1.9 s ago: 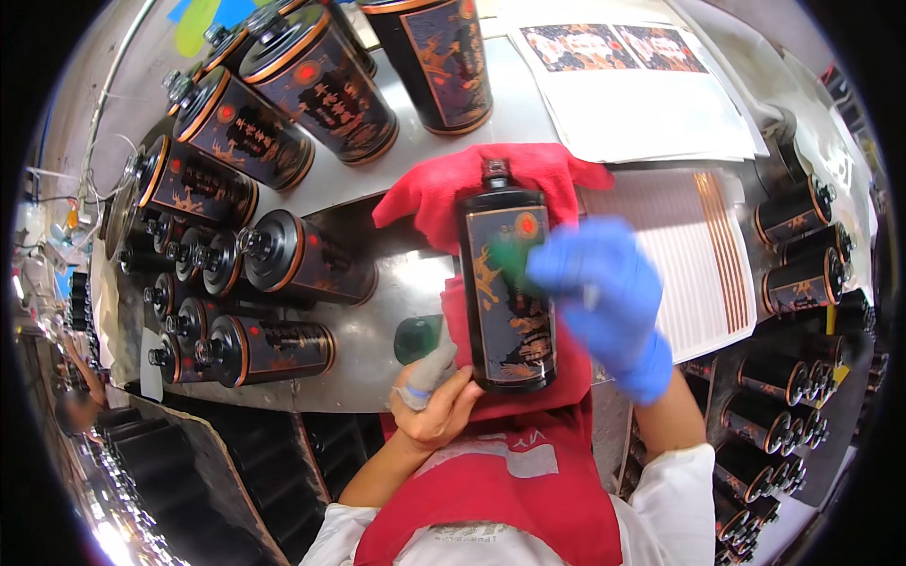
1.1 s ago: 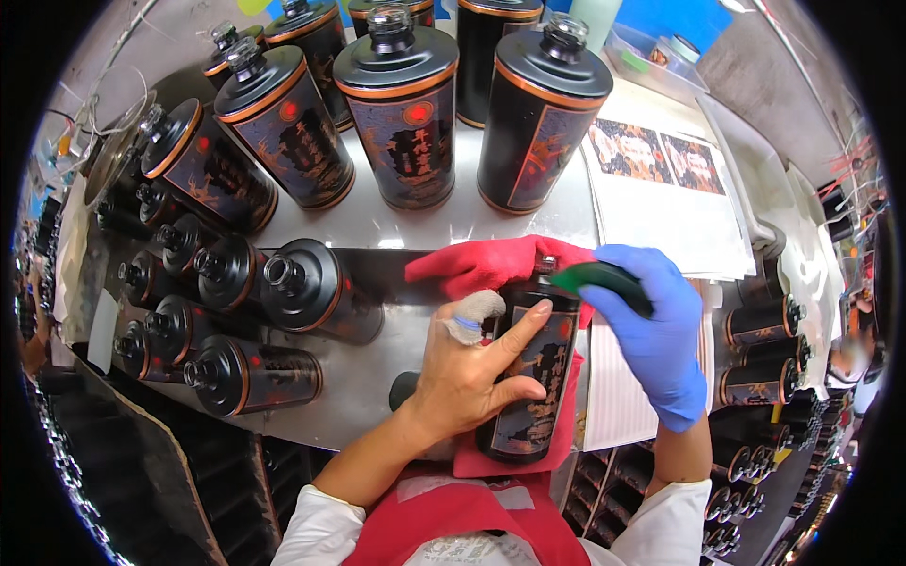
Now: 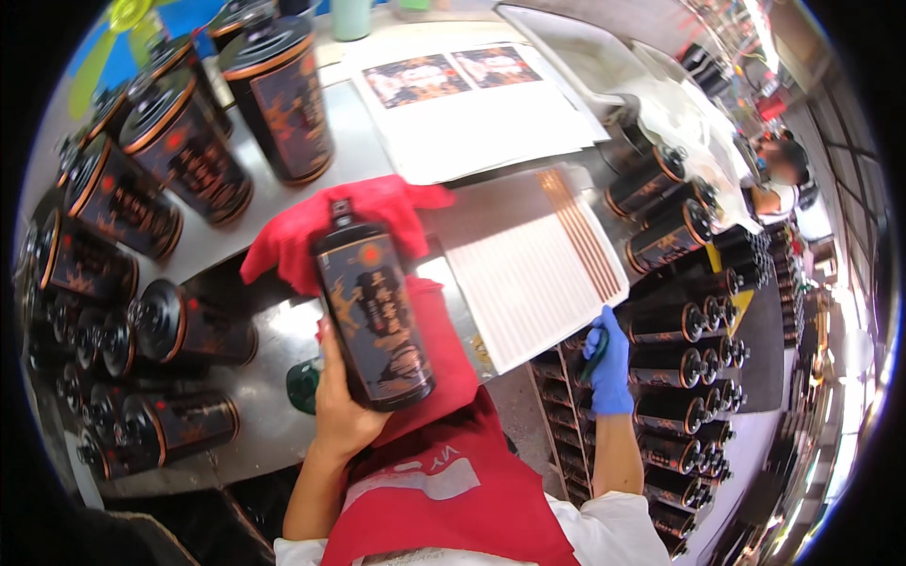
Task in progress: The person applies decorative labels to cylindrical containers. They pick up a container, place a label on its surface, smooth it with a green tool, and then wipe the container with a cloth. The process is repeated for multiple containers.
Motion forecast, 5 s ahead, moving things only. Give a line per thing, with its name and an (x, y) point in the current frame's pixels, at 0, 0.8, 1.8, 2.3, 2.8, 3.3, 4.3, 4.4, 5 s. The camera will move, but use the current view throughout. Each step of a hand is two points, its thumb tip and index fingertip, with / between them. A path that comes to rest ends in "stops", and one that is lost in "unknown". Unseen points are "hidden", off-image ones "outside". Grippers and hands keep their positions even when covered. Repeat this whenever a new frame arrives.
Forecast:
green plastic scraper: (593, 355) (592, 336) (643, 403) (571, 272) (554, 256) (546, 258) (522, 265) (519, 261) (494, 275)
thin gold decal strip: (590, 231) (592, 239) (550, 394) (428, 245) (424, 242) (420, 246) (410, 251) (412, 253) (379, 259)
left hand: (403, 388)/(321, 321) (408, 435)/(320, 348) (506, 411)/(502, 431) (322, 270)/(320, 265) (319, 260)/(318, 256) (312, 260)/(304, 255) (313, 260)/(302, 263) (306, 271)/(293, 276) (415, 426)/(340, 355)
right hand: (607, 311)/(596, 325) (599, 293)/(596, 295) (584, 392)/(583, 373) (533, 217)/(533, 224) (518, 204)/(519, 212) (512, 212)/(516, 219) (488, 220)/(489, 229) (484, 215)/(486, 225) (444, 229)/(446, 234)

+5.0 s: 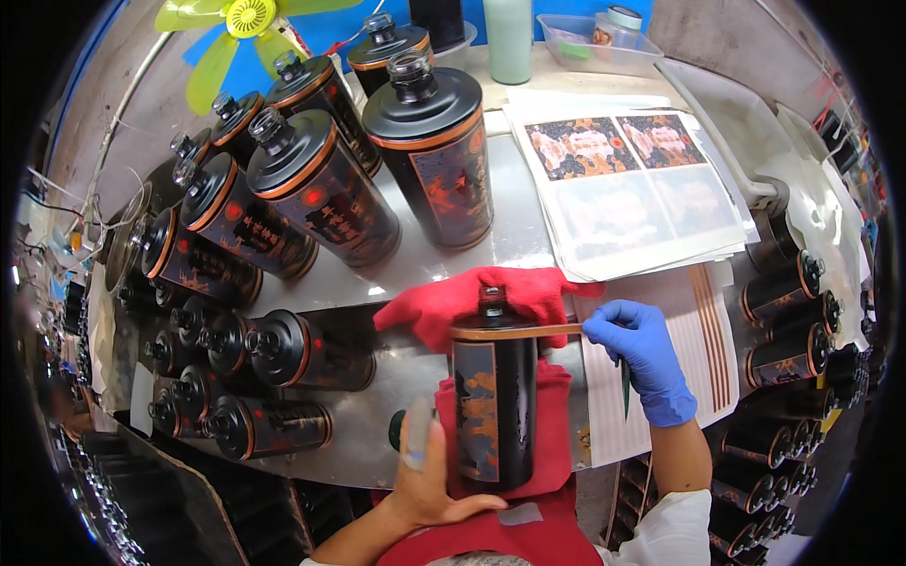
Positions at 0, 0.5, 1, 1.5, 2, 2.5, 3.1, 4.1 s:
green plastic scraper: (624, 383) (632, 382) (610, 390) (587, 398) hidden hidden hidden (563, 337)
thin gold decal strip: (517, 333) (519, 335) (494, 338) (495, 341) (493, 339) (496, 341) (499, 340) (499, 321)
left hand: (501, 500)/(455, 426) (506, 469)/(537, 448) (534, 498)/(533, 450) (498, 508)/(487, 437) (500, 497)/(483, 430) (500, 333)/(446, 262) (498, 324)/(450, 260) (512, 494)/(450, 399)
right hand: (589, 325)/(590, 328) (592, 323)/(591, 330) (531, 333)/(534, 335) (545, 329)/(551, 335) (540, 363)/(544, 361) (520, 377)/(532, 381) (533, 361)/(542, 372) (560, 334)/(572, 295)

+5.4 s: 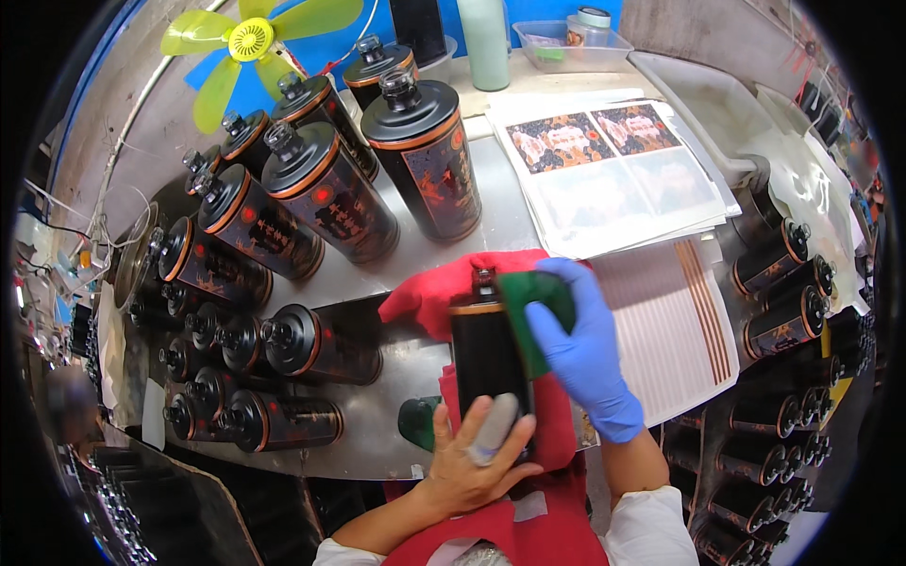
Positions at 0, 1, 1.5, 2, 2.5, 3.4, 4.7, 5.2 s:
green plastic scraper: (534, 314) (609, 368) (694, 407) (705, 487) (679, 519) (669, 454) (640, 451) (616, 462)
thin gold decal strip: (711, 310) (711, 310) (703, 311) (688, 410) (575, 508) (564, 443) (539, 450) (533, 454)
left hand: (531, 470)/(520, 418) (501, 419)/(453, 311) (543, 430)/(513, 336) (605, 483)/(623, 437) (508, 536)/(498, 532) (477, 462)/(470, 459) (501, 466)/(469, 408) (530, 464)/(483, 391)
right hand: (535, 307)/(547, 268) (626, 357)/(625, 329) (708, 373)/(709, 375) (705, 431)/(691, 428) (648, 507)/(657, 487) (648, 417)/(652, 419) (608, 421)/(619, 416) (581, 437)/(592, 431)

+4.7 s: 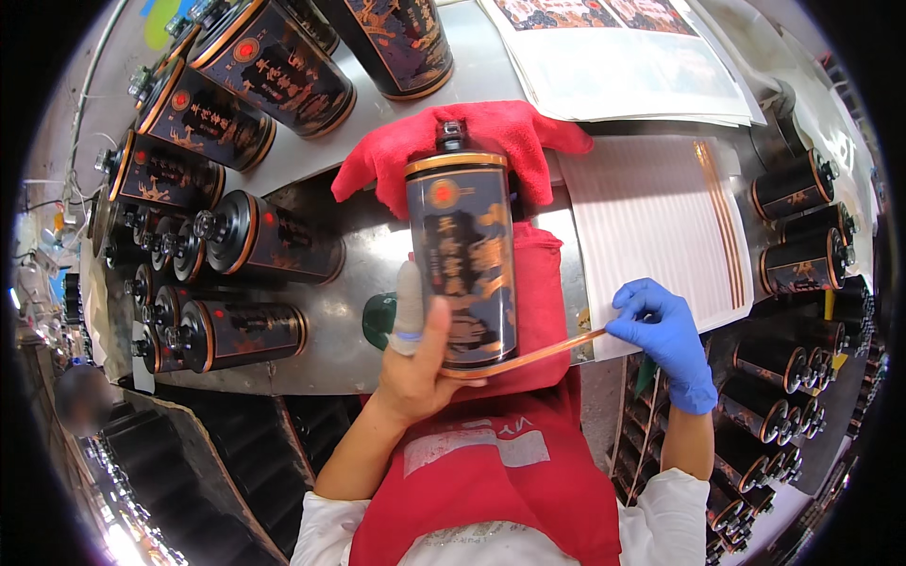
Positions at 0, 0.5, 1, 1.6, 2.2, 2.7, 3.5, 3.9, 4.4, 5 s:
green plastic scraper: (646, 374) (617, 382) (599, 349) (565, 416) (577, 399) (575, 360) (540, 374) (534, 380) (542, 372) (519, 379)
thin gold decal strip: (527, 358) (522, 358) (512, 361) (477, 362) (479, 365) (477, 378) (491, 374) (488, 371) (498, 374) (496, 369)
left hand: (481, 376)/(441, 299) (514, 375)/(454, 274) (508, 360)/(500, 297) (510, 392)/(443, 277) (497, 388)/(426, 280) (501, 365)/(435, 262) (487, 356)/(445, 273) (489, 368)/(438, 282) (478, 361)/(440, 288) (490, 352)/(473, 281)
right hand: (610, 330)/(623, 326) (578, 346)/(591, 341) (556, 363)/(565, 359) (517, 369)/(525, 365) (538, 349)/(547, 347) (590, 318)/(577, 301) (545, 366)/(556, 340) (540, 375)/(551, 346) (546, 368)/(561, 339) (526, 371)/(538, 340)

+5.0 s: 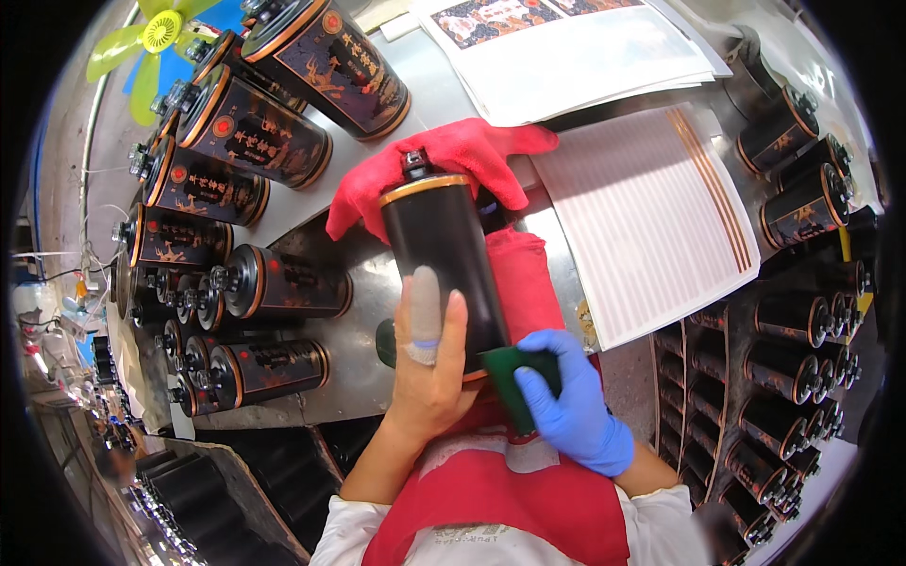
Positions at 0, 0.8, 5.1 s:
green plastic scraper: (515, 382) (543, 359) hidden
left hand: (489, 360)/(453, 296) (458, 358)/(402, 301) unknown
right hand: (521, 373)/(527, 341) (549, 341)/(556, 316) (768, 108)/(763, 113)

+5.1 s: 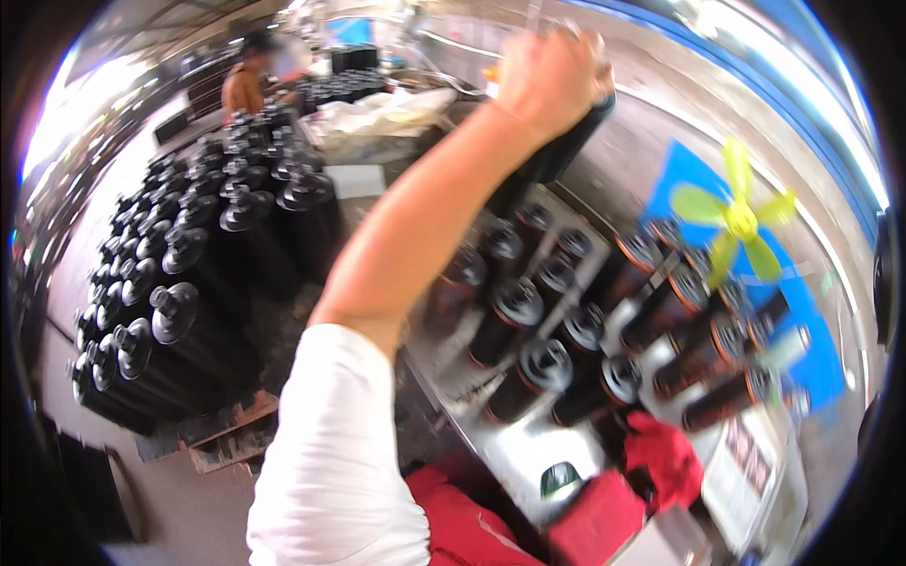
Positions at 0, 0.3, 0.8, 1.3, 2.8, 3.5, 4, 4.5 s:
green plastic scraper: hidden outside outside (748, 516) (657, 538) (659, 527) (661, 520) outside
black bottle: (549, 153) (695, 433) (642, 502) (627, 504) (628, 503) (628, 503) (631, 503) (619, 502)
ornate decorative label: (759, 468) (759, 468) (759, 468) (751, 477) (633, 510) (634, 505) (641, 504) (633, 504)
left hand: (611, 75)/(578, 60) (738, 365)/(732, 349) (662, 473)/(681, 440) (631, 526)/(637, 472) (649, 482)/(646, 479) (646, 460)/(651, 448) (650, 500)/(671, 451) (630, 503)/(648, 465)
right hand: (748, 562)/(741, 565) outside/(690, 553) (633, 537)/(644, 523) (759, 491)/(753, 503) (670, 495)/(665, 498) (672, 491)/(670, 494) (675, 477)/(676, 481) (616, 534)/(638, 514)

